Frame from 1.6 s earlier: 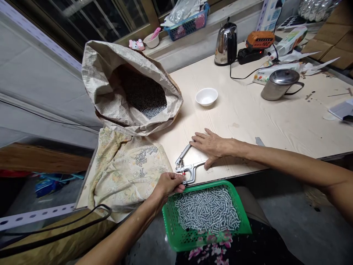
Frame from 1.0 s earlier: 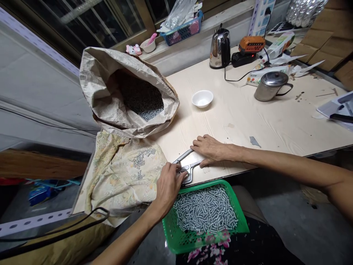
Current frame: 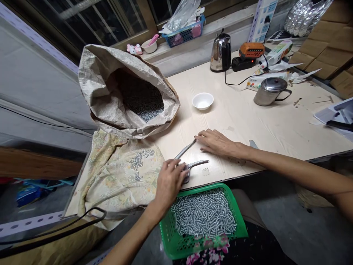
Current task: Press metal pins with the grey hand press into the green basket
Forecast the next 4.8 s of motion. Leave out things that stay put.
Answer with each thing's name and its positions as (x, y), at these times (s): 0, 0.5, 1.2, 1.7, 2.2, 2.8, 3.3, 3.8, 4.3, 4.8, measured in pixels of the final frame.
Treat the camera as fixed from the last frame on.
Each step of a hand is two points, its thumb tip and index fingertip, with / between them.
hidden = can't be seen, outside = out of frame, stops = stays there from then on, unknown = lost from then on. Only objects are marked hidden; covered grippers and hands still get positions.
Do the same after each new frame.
small metal pin: hidden hidden hidden hidden hidden (179, 171) (181, 175) (182, 179) (183, 180) hidden
left hand: (189, 170)/(189, 162) (195, 177)/(195, 167) (159, 183)/(161, 185) (140, 167)/(143, 168) (137, 169)/(139, 171) (180, 171)/(179, 174) (184, 173)/(181, 178) (187, 177)/(180, 186) (189, 178)/(182, 186) (189, 173)/(186, 173)
right hand: (201, 149)/(195, 141) (192, 142)/(190, 141) (193, 157)/(196, 159) (193, 157)/(196, 159) (193, 157)/(196, 158) (196, 156)/(199, 160) (195, 157)/(199, 161) (196, 169)/(192, 153) (202, 168)/(191, 148) (200, 166)/(199, 154)

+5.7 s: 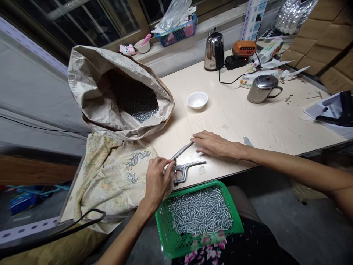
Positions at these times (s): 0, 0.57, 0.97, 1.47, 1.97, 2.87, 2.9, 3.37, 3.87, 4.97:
left hand: (174, 163)/(174, 163) (186, 179)/(189, 173) (177, 176)/(172, 183) (164, 184)/(164, 187) (146, 159)/(146, 161) (143, 161)/(147, 160) (143, 161)/(147, 160) (148, 155)/(150, 157) (148, 153)/(150, 157) (176, 171)/(177, 174)
right hand: (197, 150)/(192, 143) (187, 138)/(189, 140) (191, 166)/(193, 163) (190, 158)/(193, 160) (190, 159)/(193, 159) (190, 158)/(195, 160) (190, 158)/(195, 160) (190, 158)/(194, 159) (190, 157)/(194, 160) (192, 153)/(196, 159)

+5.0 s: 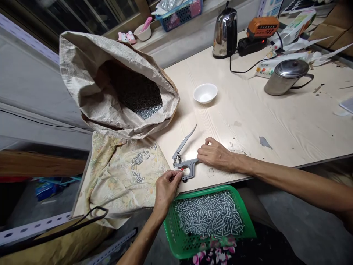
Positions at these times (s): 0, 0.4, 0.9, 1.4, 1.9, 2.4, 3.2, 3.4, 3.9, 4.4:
grey metal hand press: (185, 163) (187, 166) (187, 170) (188, 168) (192, 164) (188, 170) (187, 167) stops
small metal pin: (182, 172) (185, 178) (186, 182) (186, 179) hidden hidden hidden hidden hidden hidden
left hand: (182, 172)/(183, 175) (189, 177)/(184, 185) (191, 181)/(185, 188) (189, 176)/(185, 177) (202, 161)/(202, 158) (209, 173)/(210, 164) (183, 190)/(183, 194) (158, 185)/(158, 185) (148, 157)/(149, 159) (177, 164)/(177, 166)
right hand: (200, 154)/(204, 160) (199, 160)/(203, 162) (205, 166)/(189, 142) (203, 164)/(201, 151) (204, 160)/(206, 159) (201, 144)/(201, 144) (199, 135)/(201, 139) (200, 135)/(201, 139) (199, 137)/(201, 137) (176, 162)/(178, 156)

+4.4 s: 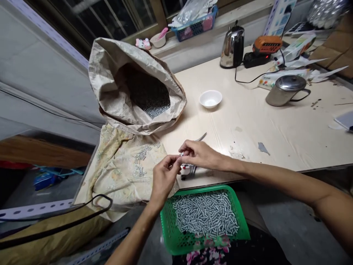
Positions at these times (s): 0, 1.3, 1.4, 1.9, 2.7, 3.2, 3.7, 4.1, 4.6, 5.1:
small metal pin: (180, 155) (182, 168) (183, 169) (185, 175) (186, 179) hidden hidden hidden hidden hidden
left hand: (181, 159)/(181, 161) (183, 169)/(181, 168) (185, 169)/(181, 168) (188, 174)/(182, 176) (191, 178)/(182, 179) (200, 170)/(197, 150) (204, 163)/(200, 162) (188, 162)/(185, 160) (180, 172)/(179, 177) (146, 173)/(148, 178)
right hand: (180, 157)/(182, 153) (199, 162)/(200, 165) (199, 162)/(200, 165) (199, 163)/(201, 167) (204, 172)/(196, 150) (205, 171)/(199, 156) (207, 158)/(208, 160) (209, 165)/(204, 153) (205, 158)/(206, 161) (205, 157)/(207, 160)

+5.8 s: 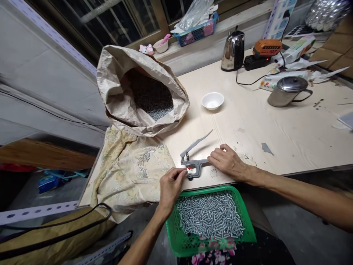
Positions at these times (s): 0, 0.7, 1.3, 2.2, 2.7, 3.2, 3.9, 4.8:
small metal pin: (186, 171) (191, 174) (192, 177) (191, 177) hidden hidden hidden hidden
left hand: (185, 171)/(187, 172) (192, 173)/(190, 178) (194, 176)/(191, 178) (192, 174)/(190, 179) (210, 160)/(209, 153) (202, 162)/(198, 149) (191, 173)/(191, 172) (140, 171)/(143, 173)
right hand: (212, 157)/(212, 162) (213, 158)/(214, 163) (210, 158)/(212, 163) (212, 165)/(208, 151) (213, 160)/(212, 155) (212, 159)/(207, 145) (207, 162)/(207, 159) (207, 162)/(209, 164)

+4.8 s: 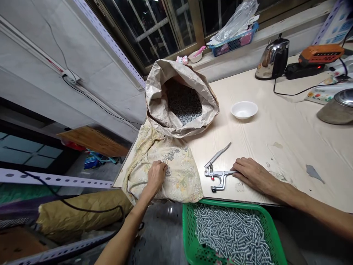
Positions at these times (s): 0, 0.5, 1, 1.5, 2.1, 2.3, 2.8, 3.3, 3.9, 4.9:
grey metal hand press: (217, 173) (217, 173) (217, 171) (218, 171) (218, 174) (219, 175) (218, 175) (221, 172) (222, 166) (215, 167)
small metal pin: hidden hidden (206, 174) (213, 180) (214, 184) (215, 186) (216, 186) hidden hidden (210, 176)
left hand: (165, 166)/(167, 169) (164, 162)/(166, 163) (207, 175)/(204, 177) (214, 178)/(212, 181) (218, 182)/(213, 189) (220, 184)/(214, 191) (221, 184)/(214, 191) (230, 176)/(225, 164) (234, 165)/(232, 164) (213, 174)/(207, 182)
right hand: (233, 172)/(235, 174) (233, 172)/(236, 174) (233, 171)/(236, 174) (236, 168)/(238, 174) (235, 170)/(237, 174) (235, 180)/(231, 165) (236, 175)/(227, 155) (235, 174)/(233, 163) (236, 163)/(239, 165) (230, 168)/(232, 171)

